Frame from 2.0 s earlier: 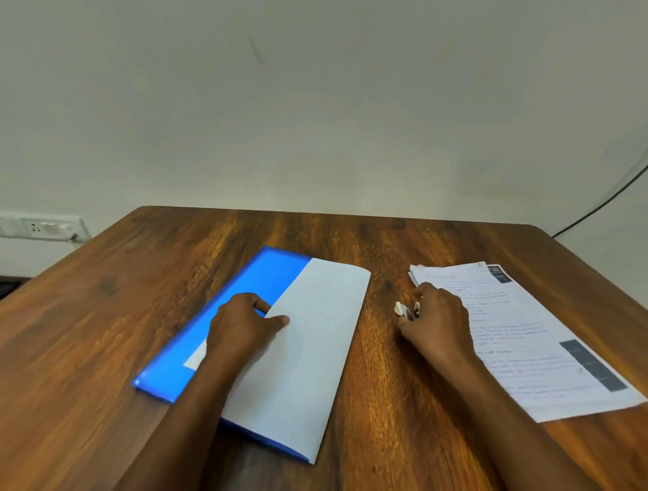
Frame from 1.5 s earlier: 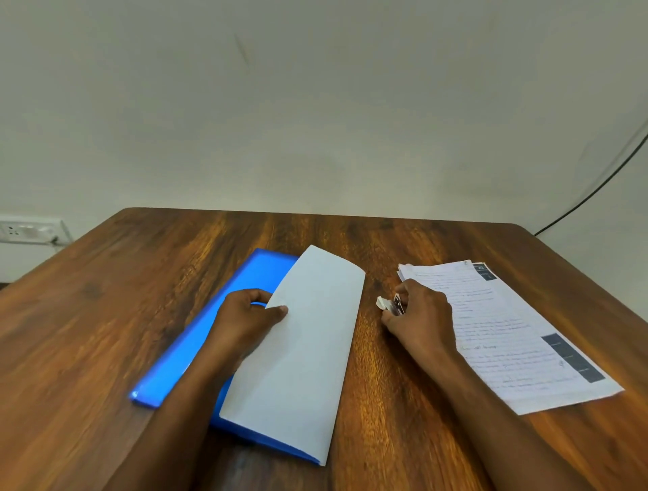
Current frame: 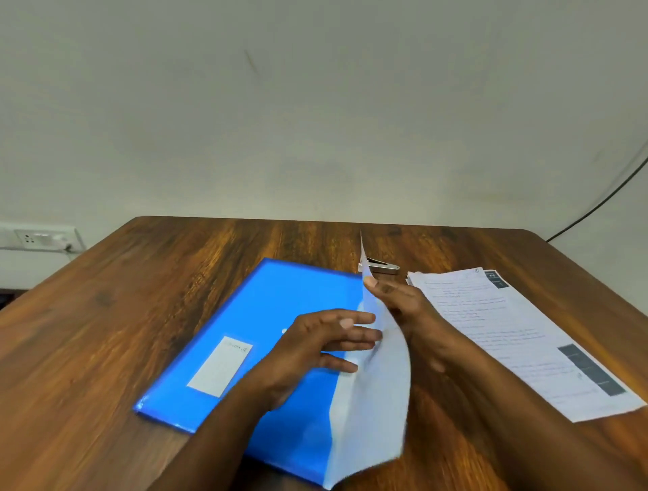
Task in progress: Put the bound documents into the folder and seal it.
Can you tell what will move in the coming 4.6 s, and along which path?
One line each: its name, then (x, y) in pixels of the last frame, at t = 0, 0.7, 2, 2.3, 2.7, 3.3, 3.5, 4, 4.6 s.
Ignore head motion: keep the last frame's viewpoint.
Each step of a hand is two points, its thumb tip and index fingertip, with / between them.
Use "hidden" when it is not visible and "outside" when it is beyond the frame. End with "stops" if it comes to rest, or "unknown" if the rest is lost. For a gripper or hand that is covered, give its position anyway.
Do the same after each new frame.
blue plastic folder with white flap: (289, 354) (297, 351) (290, 339) stops
stack of stapled handwritten and printed documents: (514, 337) (514, 337) (510, 344) (504, 345) (504, 347) (519, 348) (527, 350) (495, 350) (464, 350)
left hand: (352, 319)/(369, 319) (376, 392)/(357, 330) (450, 339)/(429, 292) (471, 357)/(454, 326) (469, 358)/(453, 326) (470, 355)/(443, 305) (456, 336)/(403, 275) (409, 302)/(412, 292) (381, 298)/(377, 288)
right hand: (362, 281)/(352, 293) (396, 328)/(420, 278) (470, 288)/(493, 280) (488, 308)/(525, 305) (484, 309)/(522, 311) (500, 310)/(508, 303) (507, 312)/(517, 307) (538, 276)/(529, 286) (518, 314)/(530, 311)

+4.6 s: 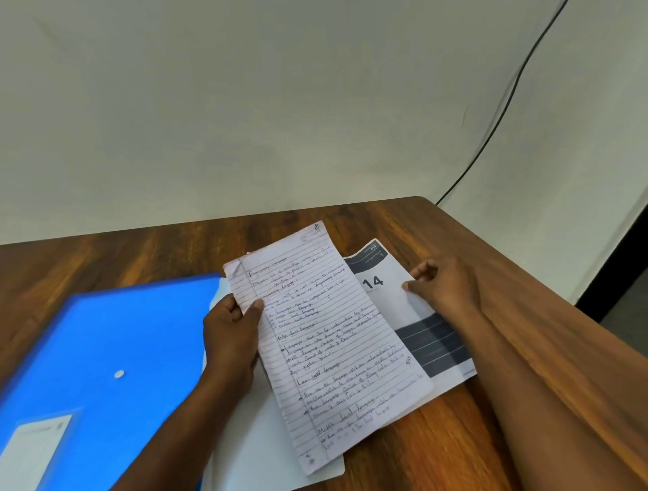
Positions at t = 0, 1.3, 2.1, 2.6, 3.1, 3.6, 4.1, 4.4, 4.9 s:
stack of stapled handwritten and printed documents: (344, 339) (347, 346) (347, 345) (349, 354) (356, 357) stops
left hand: (258, 301)/(255, 290) (265, 303)/(267, 292) (265, 300)/(264, 290) (269, 308)/(272, 289) (273, 317)/(273, 314) (282, 315)/(277, 313) stops
right hand: (402, 285)/(412, 280) (360, 258)/(365, 250) (363, 252)/(365, 245) (377, 281)/(378, 266) (375, 278)/(381, 260) (361, 267)/(363, 242) (360, 257)/(359, 236) (359, 258)/(360, 238) (354, 259)/(355, 236)

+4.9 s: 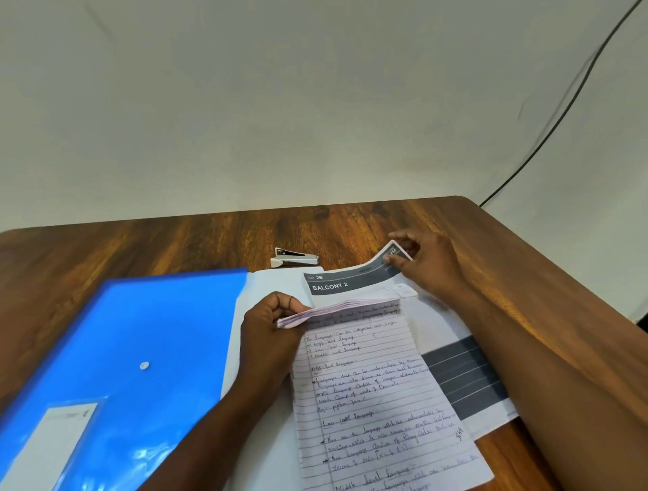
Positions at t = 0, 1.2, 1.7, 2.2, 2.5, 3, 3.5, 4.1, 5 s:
stack of stapled handwritten and printed documents: (387, 370) (398, 370) (397, 356) (368, 329) (376, 346) (383, 340) (409, 219) (409, 219) (392, 218)
left hand: (308, 317)/(304, 317) (322, 321)/(317, 318) (324, 324)/(315, 308) (288, 287)/(275, 276) (295, 295)/(282, 283) (296, 299)/(283, 287) (359, 243)/(336, 231) (383, 236)/(366, 221) (368, 265)/(353, 254)
right hand: (388, 262)/(390, 237) (393, 251)/(409, 246) (410, 239)/(399, 227) (387, 188)/(377, 203) (354, 245)/(350, 226) (364, 270)/(345, 257) (468, 151)/(475, 123) (433, 186)/(439, 167) (407, 237)/(406, 214)

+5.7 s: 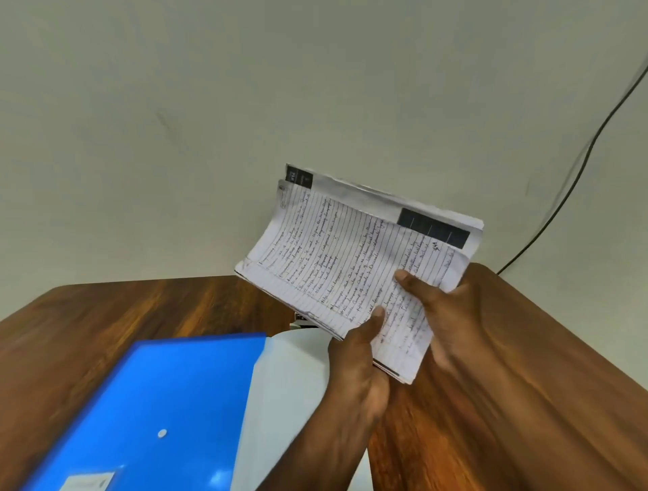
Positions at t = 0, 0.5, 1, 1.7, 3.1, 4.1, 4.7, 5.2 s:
blue plastic folder with white flap: (200, 423) (200, 423) (200, 423) (200, 423) (200, 423) (200, 423) (200, 423) (188, 453)
stack of stapled handwritten and printed documents: (359, 268) (420, 283) (427, 302) (432, 313) (430, 415) (381, 369) (363, 407) (355, 425)
left hand: (395, 316)/(377, 294) (314, 276)/(312, 279) (364, 315)/(354, 308) (378, 339)/(350, 328) (331, 404)/(352, 371) (332, 337)/(336, 322) (305, 367)/(299, 353) (259, 424)/(227, 378)
right hand: (397, 279)/(407, 262) (480, 273)/(471, 250) (478, 302)/(485, 282) (471, 323)/(484, 300) (443, 371)/(436, 353) (409, 353)/(401, 339) (386, 391)/(374, 365) (373, 404)/(361, 378)

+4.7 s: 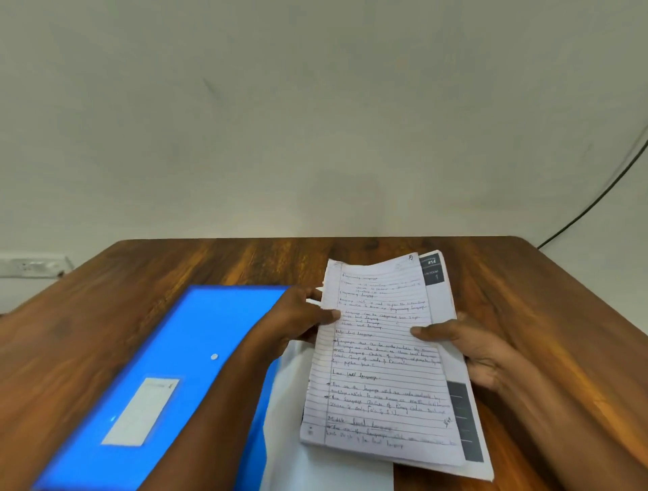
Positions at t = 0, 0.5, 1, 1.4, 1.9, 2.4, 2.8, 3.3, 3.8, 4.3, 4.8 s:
blue plastic folder with white flap: (233, 366) (234, 381) (231, 380) (229, 376) (234, 376) (240, 380) (241, 380) (244, 380) (249, 380) (257, 377) (259, 380)
stack of stapled handwritten and printed documents: (390, 354) (382, 368) (385, 370) (359, 365) (323, 366) (308, 380) (308, 384) (305, 377) (256, 376) (245, 374) (243, 378)
left hand: (339, 315)/(333, 305) (297, 359)/(269, 320) (273, 338)/(262, 325) (261, 319)/(256, 304) (265, 325)/(269, 314) (277, 326)/(277, 322) (280, 328)/(279, 328) (282, 331)/(282, 337) (286, 330)/(287, 325) (291, 333)/(291, 337) (302, 336)/(297, 332)
right hand: (413, 341)/(402, 319) (400, 351)/(390, 331) (397, 351)/(389, 330) (369, 346)/(361, 329) (337, 351)/(337, 335) (304, 351)/(307, 332) (324, 354)/(326, 350) (300, 347)/(310, 347) (297, 345)/(297, 347) (303, 343)/(295, 342) (311, 353)/(306, 355)

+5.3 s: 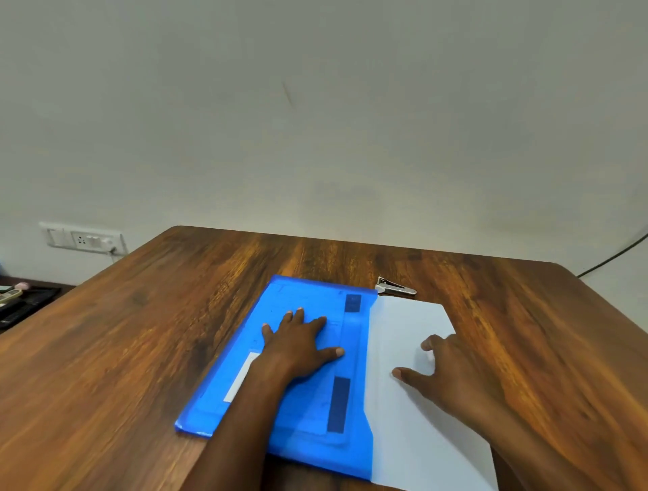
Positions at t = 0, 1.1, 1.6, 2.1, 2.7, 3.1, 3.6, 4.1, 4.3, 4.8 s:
blue plastic folder with white flap: (324, 366) (313, 393) (314, 378) (347, 369) (353, 372) (357, 374) (368, 369) (368, 369) (368, 373) (367, 379)
stack of stapled handwritten and printed documents: (299, 362) (309, 426) (313, 406) (354, 393) (356, 384) (368, 387) stops
left hand: (343, 347)/(324, 313) (320, 368)/(302, 330) (334, 358)/(298, 342) (358, 342)/(324, 343) (285, 321)/(263, 288) (275, 320)/(274, 291) (284, 308)/(285, 291) (311, 291)/(298, 267) (317, 297)/(309, 283) (344, 314)/(343, 312)
right hand: (392, 368)/(420, 346) (380, 377)/(395, 336) (392, 333)/(403, 312) (395, 325)/(421, 321) (413, 327)/(434, 308) (439, 326)/(445, 304) (457, 311)/(457, 303) (444, 285)/(453, 277) (427, 295)/(423, 290) (394, 312)/(390, 309)

